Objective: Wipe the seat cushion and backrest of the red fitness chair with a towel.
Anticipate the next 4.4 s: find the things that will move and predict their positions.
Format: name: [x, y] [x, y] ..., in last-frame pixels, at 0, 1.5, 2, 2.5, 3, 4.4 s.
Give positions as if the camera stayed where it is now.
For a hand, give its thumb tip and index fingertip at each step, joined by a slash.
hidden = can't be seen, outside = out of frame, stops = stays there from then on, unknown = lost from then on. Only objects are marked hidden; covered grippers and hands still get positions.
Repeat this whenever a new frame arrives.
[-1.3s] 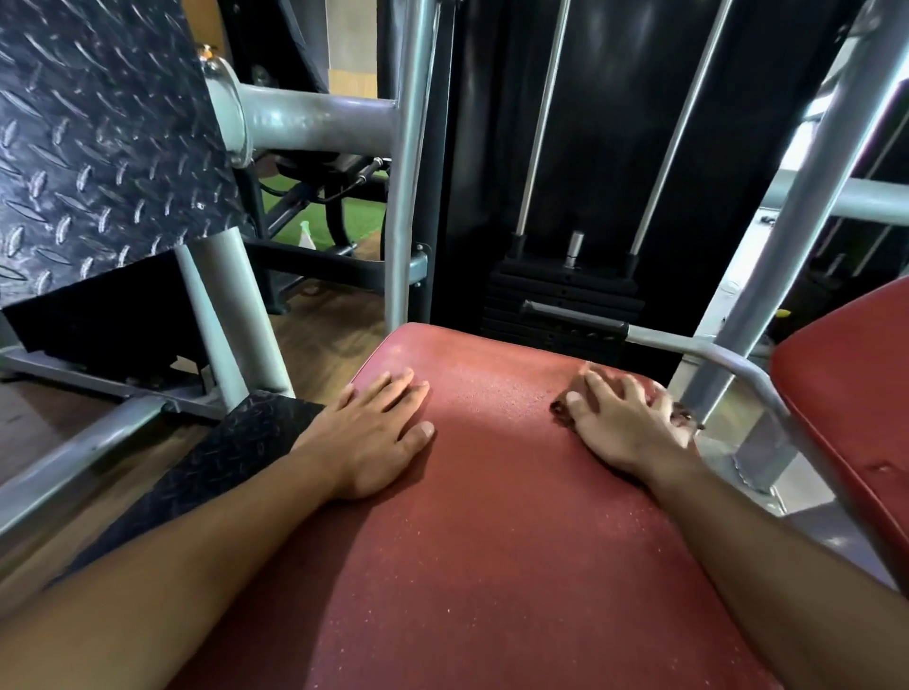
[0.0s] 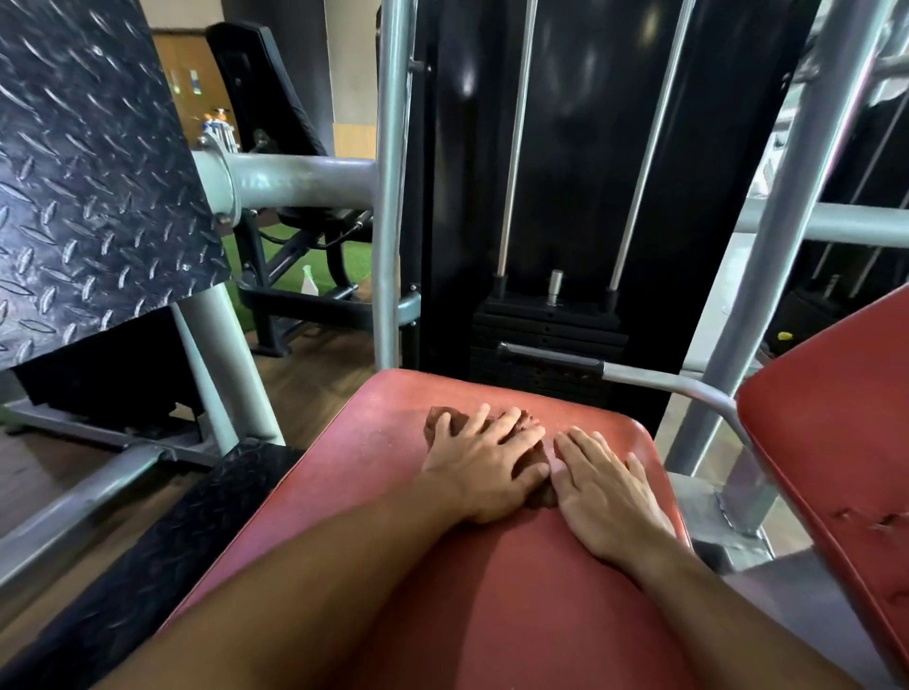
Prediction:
brown towel: [490, 448] [387, 458] [460, 472] [552, 477] [625, 540] [488, 527]
left hand: [545, 463]/[539, 420] [414, 465]/[420, 421] [433, 442]/[436, 418] [423, 493]/[421, 440] [420, 495]/[417, 442] [557, 549]/[555, 493]
right hand: [557, 455]/[555, 425] [544, 466]/[543, 427] [484, 455]/[489, 418] [497, 477]/[503, 435] [560, 521]/[570, 470] [560, 504]/[553, 464]

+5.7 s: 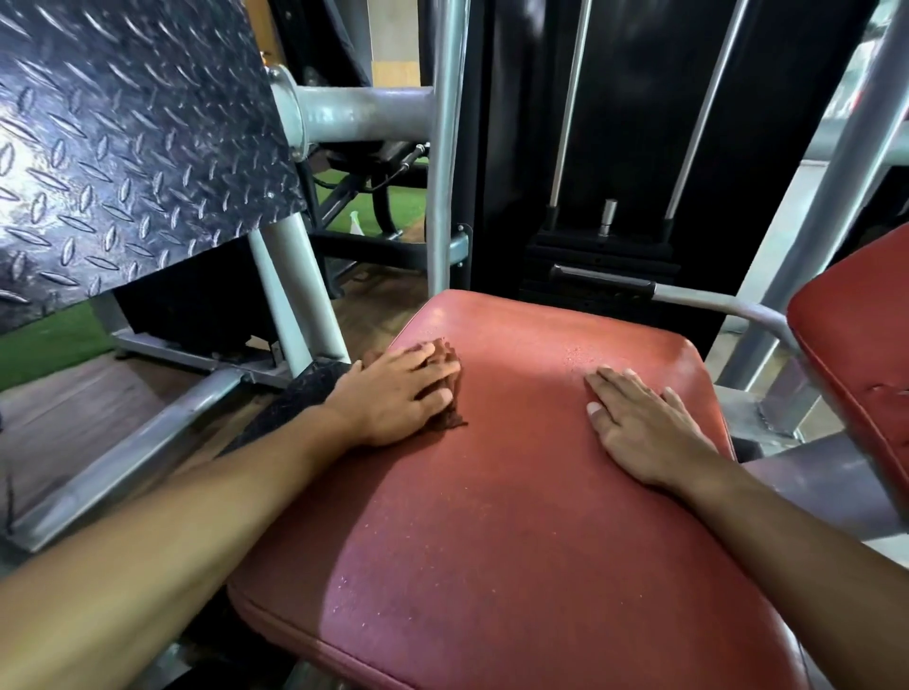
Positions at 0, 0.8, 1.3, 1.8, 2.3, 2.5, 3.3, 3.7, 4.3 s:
brown towel: [423, 384] [499, 425] [584, 449] [645, 485] [610, 494] [571, 467] [534, 491] [465, 448] [396, 436]
left hand: [453, 390]/[460, 359] [453, 375]/[451, 359] [458, 421]/[468, 374] [458, 419]/[464, 375] [459, 418]/[466, 375] [456, 413]/[463, 375] [558, 501]/[556, 439] [489, 451]/[486, 396] [408, 435]/[418, 387]
right hand: [591, 400]/[588, 366] [449, 406]/[459, 366] [549, 441]/[546, 398] [619, 480]/[609, 435] [560, 489]/[565, 436] [501, 450]/[520, 405] [579, 412]/[570, 384] [557, 431]/[550, 391] [557, 432]/[550, 391]

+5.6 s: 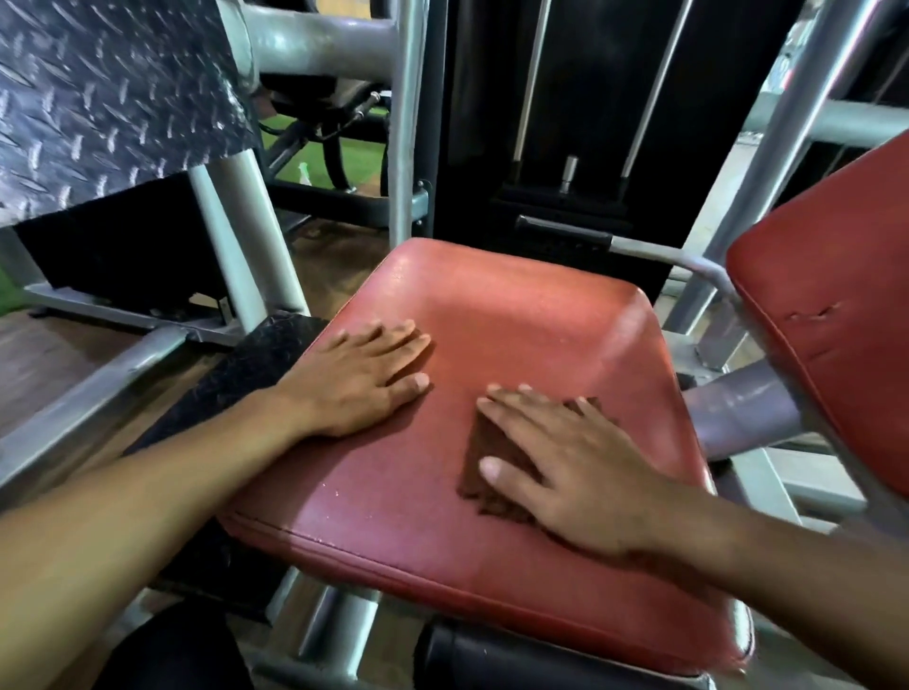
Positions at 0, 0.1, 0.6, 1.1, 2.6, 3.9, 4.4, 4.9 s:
brown towel: [523, 455] [575, 441] [632, 511] [586, 556] [380, 466] [519, 321] [588, 306] [512, 348]
left hand: [427, 379]/[429, 332] [430, 382]/[433, 335] [431, 381]/[432, 336] [426, 381]/[431, 337] [417, 490]/[443, 407] [452, 324]/[442, 291] [454, 324]/[447, 290] [445, 320]/[445, 290]
right hand: [487, 452]/[483, 386] [537, 437]/[530, 381] [606, 524]/[571, 440] [520, 619]/[504, 478] [563, 407]/[548, 369] [473, 334]/[471, 302] [543, 300]/[558, 284] [515, 362]/[481, 332]

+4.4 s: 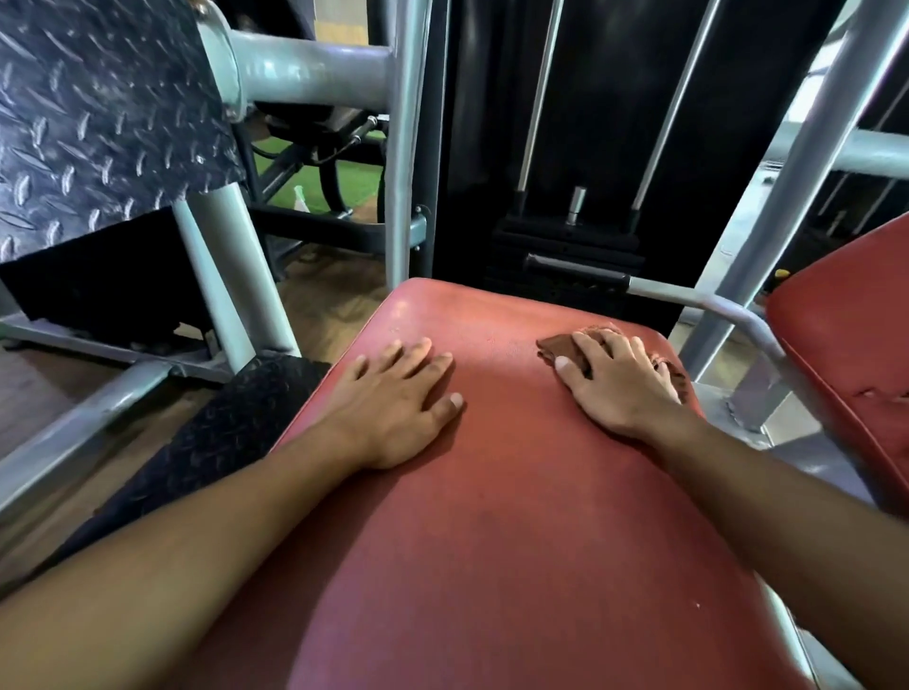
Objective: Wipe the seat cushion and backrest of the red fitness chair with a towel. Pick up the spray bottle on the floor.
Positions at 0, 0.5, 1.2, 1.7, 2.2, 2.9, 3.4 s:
brown towel: [611, 363] [531, 429] [538, 418] [534, 412] [629, 448] hidden hidden
left hand: [461, 393]/[451, 347] [450, 387]/[450, 347] [450, 389]/[449, 347] [452, 391]/[449, 351] [497, 441]/[477, 429] unknown
right hand: [561, 357]/[574, 335] [536, 450]/[493, 406] [469, 435]/[483, 376] [492, 429]/[491, 389] [608, 494]/[592, 504] unknown

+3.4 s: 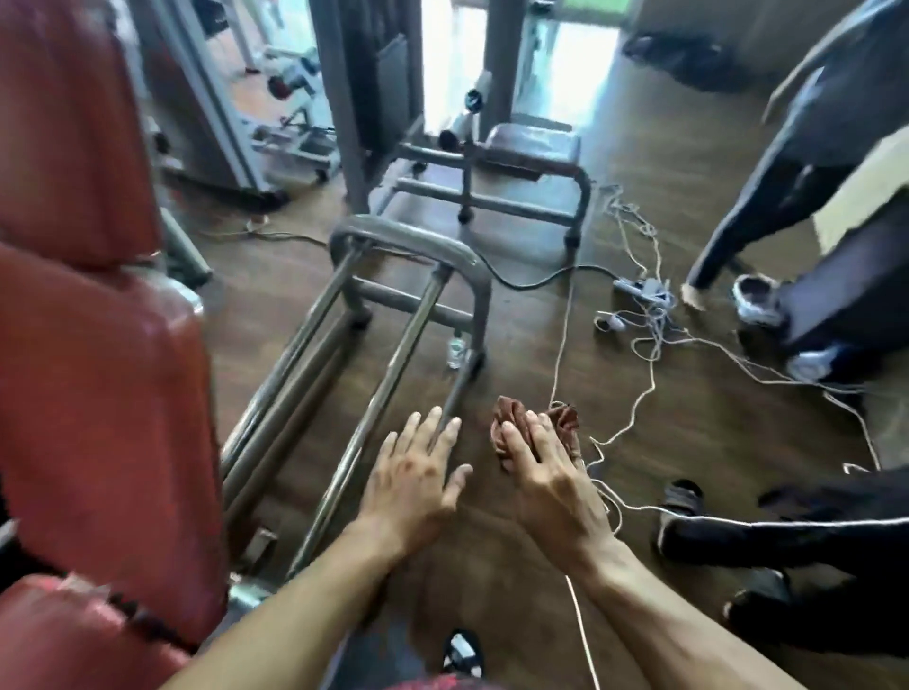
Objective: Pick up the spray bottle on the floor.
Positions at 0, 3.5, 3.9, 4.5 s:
brown towel: [534, 431] hidden hidden outside

